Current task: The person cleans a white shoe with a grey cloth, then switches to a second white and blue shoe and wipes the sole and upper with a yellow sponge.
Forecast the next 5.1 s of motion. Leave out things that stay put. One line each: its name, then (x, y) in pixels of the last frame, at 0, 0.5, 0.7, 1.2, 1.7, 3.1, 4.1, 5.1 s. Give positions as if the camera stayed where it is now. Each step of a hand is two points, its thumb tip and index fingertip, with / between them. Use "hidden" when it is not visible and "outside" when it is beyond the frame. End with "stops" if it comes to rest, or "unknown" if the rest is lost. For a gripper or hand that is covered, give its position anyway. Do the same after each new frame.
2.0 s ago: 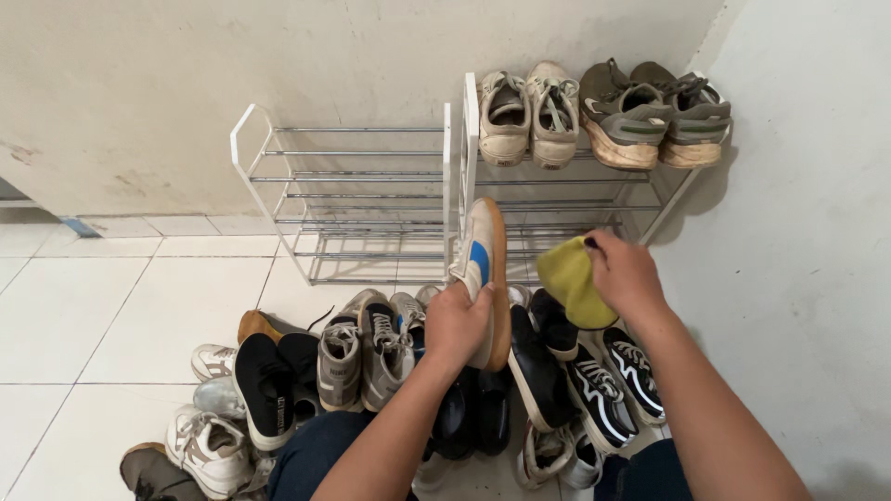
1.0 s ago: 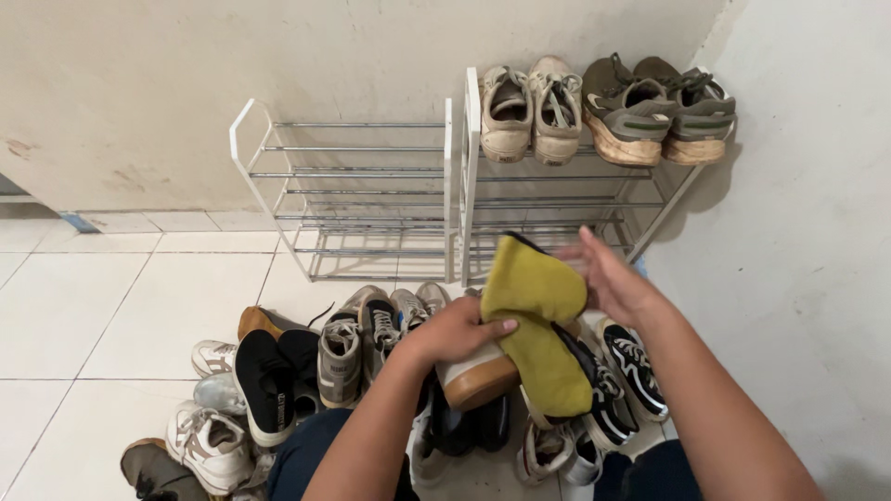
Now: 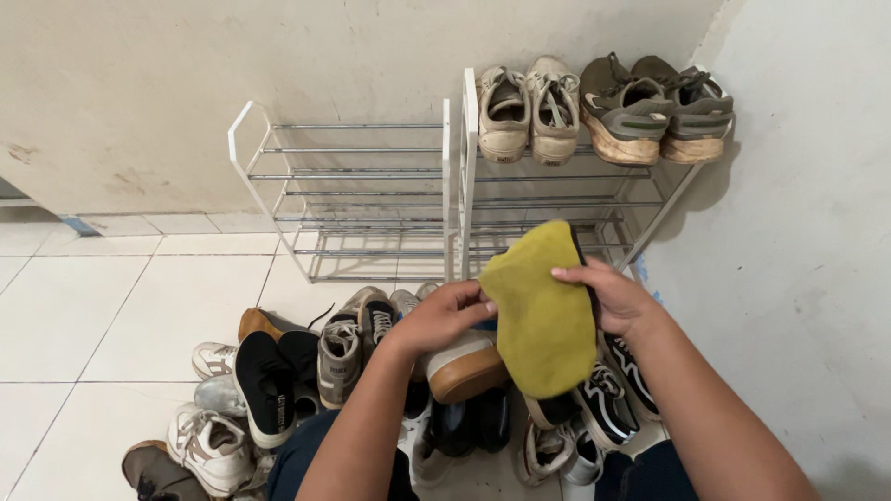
white sneaker with blue stripe and gum sole: (468, 351) (470, 345) (466, 345) (473, 338) (474, 328) (522, 257) (532, 261) (473, 294)
yellow cleaning cloth with dark edge: (540, 309) (534, 295) (533, 322) (533, 317) (519, 256) (577, 250) (593, 251) (502, 263)
left hand: (495, 308)/(502, 308) (487, 284)/(499, 278) (484, 283)/(494, 277) (491, 291)/(483, 280) (471, 280)/(459, 268) (473, 271)/(500, 262) (488, 270)/(515, 269) (522, 326)/(529, 308)
right hand: (558, 272)/(541, 256) (561, 270)/(544, 255) (579, 280)/(592, 287) (557, 273)/(534, 266) (501, 313)/(506, 276) (567, 245)/(576, 230) (580, 251)/(595, 232) (523, 296)/(512, 245)

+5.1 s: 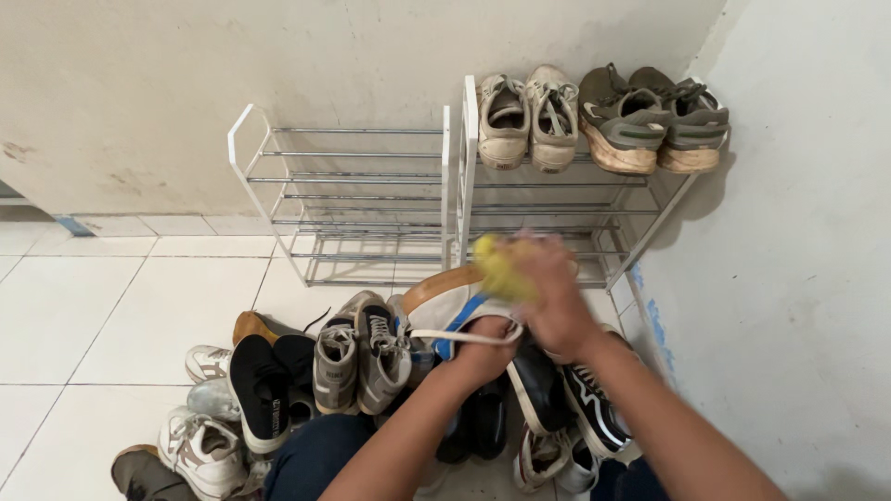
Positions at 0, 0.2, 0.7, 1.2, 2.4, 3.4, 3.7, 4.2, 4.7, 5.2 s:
white sneaker with blue stripe and gum sole: (471, 299) (471, 299) (467, 292) (468, 289) (465, 288) (508, 283) (498, 260) (495, 269) (501, 274) (489, 262)
yellow cleaning cloth with dark edge: (501, 269) (514, 256) (532, 252) (535, 255) (532, 256) (613, 240) (522, 298) (530, 262) (548, 253) (512, 286)
left hand: (520, 332)/(527, 314) (513, 331)/(518, 328) (511, 315)/(513, 318) (475, 284)/(505, 285) (481, 289)/(505, 292) (520, 312)/(529, 293) (471, 277)/(505, 268) (477, 278)/(508, 266) (481, 282)/(517, 271) (455, 271)/(491, 258)
right hand: (521, 302)/(511, 251) (533, 278)/(525, 235) (539, 261)/(539, 224) (543, 258)/(541, 228) (540, 270)/(541, 235) (645, 238)/(620, 227) (525, 294)/(538, 263) (543, 263)/(569, 223) (562, 232)/(592, 204) (489, 296)/(515, 259)

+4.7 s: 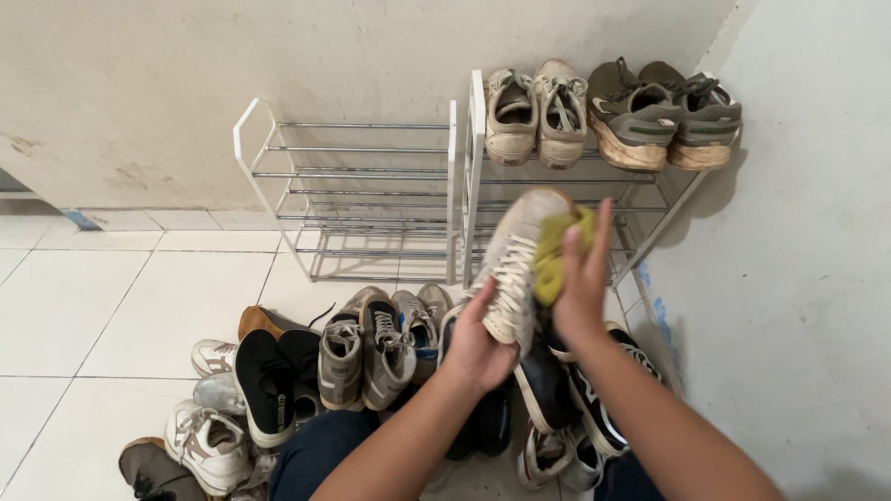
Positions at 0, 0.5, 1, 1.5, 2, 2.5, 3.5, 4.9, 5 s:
white sneaker with blue stripe and gum sole: (510, 271) (498, 258) (503, 260) (515, 281) (496, 262) (507, 271) (478, 305) stops
yellow cleaning cloth with dark edge: (558, 250) (521, 283) (554, 257) (581, 233) (523, 283) (552, 271) (533, 246) (562, 255) (544, 237)
left hand: (490, 279)/(526, 268) (464, 267)/(500, 255) (467, 264)/(509, 253) (479, 284)/(515, 272) (458, 277)/(496, 263) (473, 279)/(513, 263) (531, 326)/(534, 312) (533, 325)/(540, 313) (527, 329)/(536, 313)
right hand: (573, 229)/(604, 201) (498, 293)/(524, 256) (554, 258)/(544, 249) (584, 236)/(569, 224) (519, 276)/(534, 248) (555, 272)/(544, 260) (524, 276)/(524, 236) (570, 244)/(561, 228) (537, 275)/(533, 236)

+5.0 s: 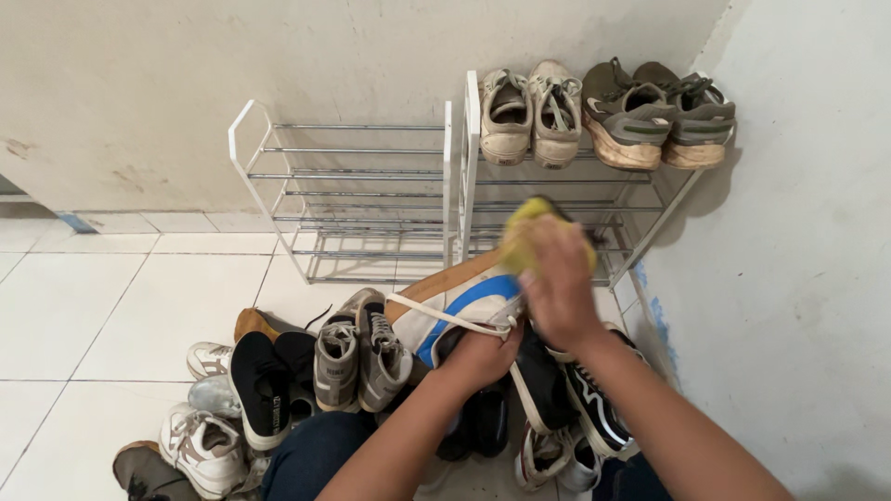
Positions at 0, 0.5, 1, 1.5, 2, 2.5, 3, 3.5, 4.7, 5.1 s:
white sneaker with blue stripe and gum sole: (472, 298) (476, 290) (457, 295) (476, 291) (484, 289) (504, 262) (514, 269) (503, 265) (495, 299) (510, 276)
yellow cleaning cloth with dark edge: (533, 234) (549, 242) (504, 265) (544, 253) (556, 243) (538, 291) (576, 249) (552, 259) (558, 242) (551, 287)
left hand: (519, 327)/(528, 311) (527, 323)/(535, 307) (519, 323)/(526, 296) (519, 322)/(528, 303) (524, 325)/(535, 312) (483, 287)/(503, 269) (484, 286)/(514, 268) (471, 282)/(503, 265) (492, 293)/(513, 289) (470, 278)/(507, 268)
right hand: (527, 273)/(523, 234) (559, 250)/(554, 216) (502, 302)/(477, 274) (558, 241)/(550, 224) (554, 262)/(546, 232) (556, 289)/(546, 267) (598, 237)/(597, 224) (563, 242)/(577, 218) (519, 280)/(515, 250) (551, 260)/(544, 233)

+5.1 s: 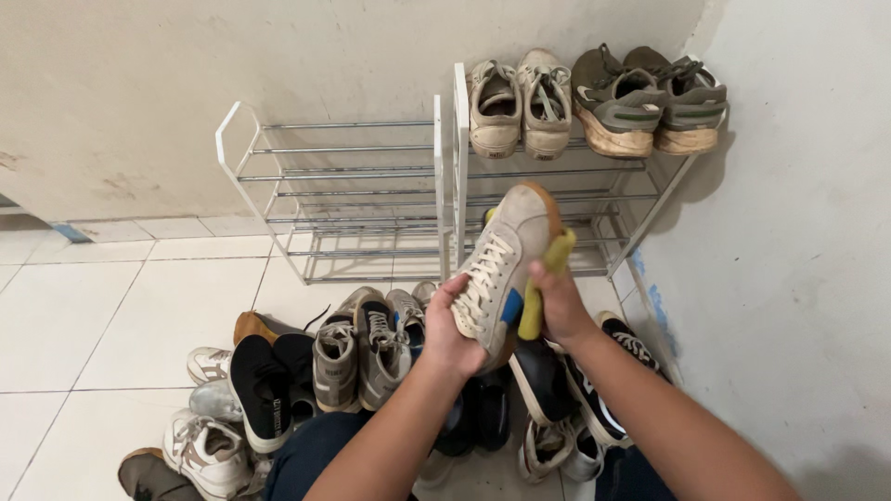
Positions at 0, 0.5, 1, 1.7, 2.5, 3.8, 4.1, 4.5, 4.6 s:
white sneaker with blue stripe and gum sole: (503, 271) (548, 259) (506, 302) (502, 297) (431, 258) (425, 266) (428, 267) (431, 266) (435, 272)
yellow cleaning cloth with dark edge: (544, 281) (597, 252) (536, 272) (524, 277) (496, 285) (512, 257) (506, 241) stops
left hand: (463, 275)/(500, 263) (460, 259)/(491, 264) (518, 313)/(486, 276) (509, 286)/(489, 260) (420, 247)/(401, 240) (413, 259)/(433, 255) (429, 269)/(430, 269) (423, 270)/(428, 271) (435, 275)/(431, 275)
right hand: (543, 253)/(536, 226) (580, 222)/(553, 215) (514, 256)/(520, 246) (548, 241)/(524, 228) (484, 300)/(490, 236) (509, 277)/(507, 226) (512, 265)/(511, 218) (517, 256)/(521, 208) (518, 258)/(521, 213)

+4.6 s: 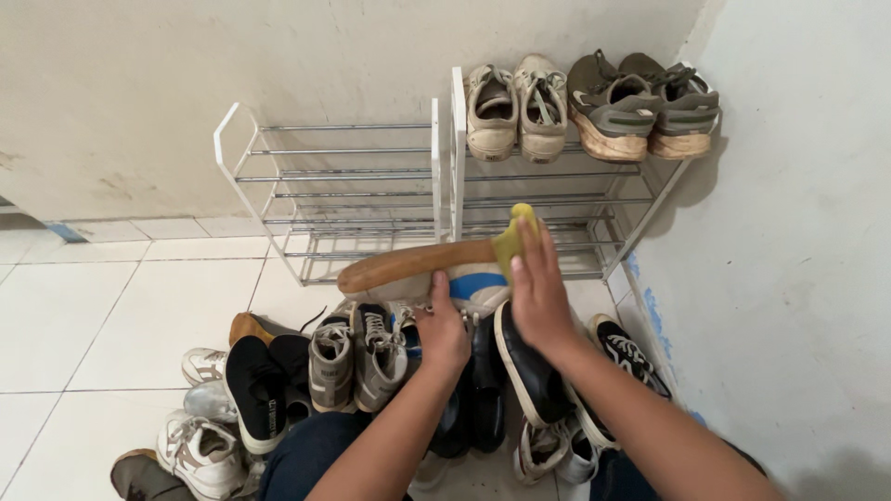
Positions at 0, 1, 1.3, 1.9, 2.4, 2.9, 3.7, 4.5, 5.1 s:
white sneaker with blue stripe and gum sole: (434, 271) (430, 257) (415, 259) (487, 331) (465, 335) (483, 339) (469, 343) (489, 362) (481, 367)
yellow cleaning cloth with dark edge: (512, 244) (539, 270) (527, 271) (532, 294) (467, 300) (498, 273) (470, 290) (509, 254) (516, 249)
left hand: (434, 274)/(431, 274) (415, 255)/(421, 244) (337, 251)/(378, 234) (459, 262)/(489, 271) (451, 258)/(474, 262) (471, 267)/(487, 265) (432, 255)/(476, 253) (491, 278)/(509, 285) (487, 277)/(505, 292)
right hand: (518, 257)/(521, 213) (542, 254)/(512, 250) (516, 275)/(514, 255) (535, 250)/(499, 260) (465, 329)/(468, 265) (499, 276)/(501, 246) (466, 314)/(477, 254) (518, 265)/(508, 239) (525, 264)/(517, 230)

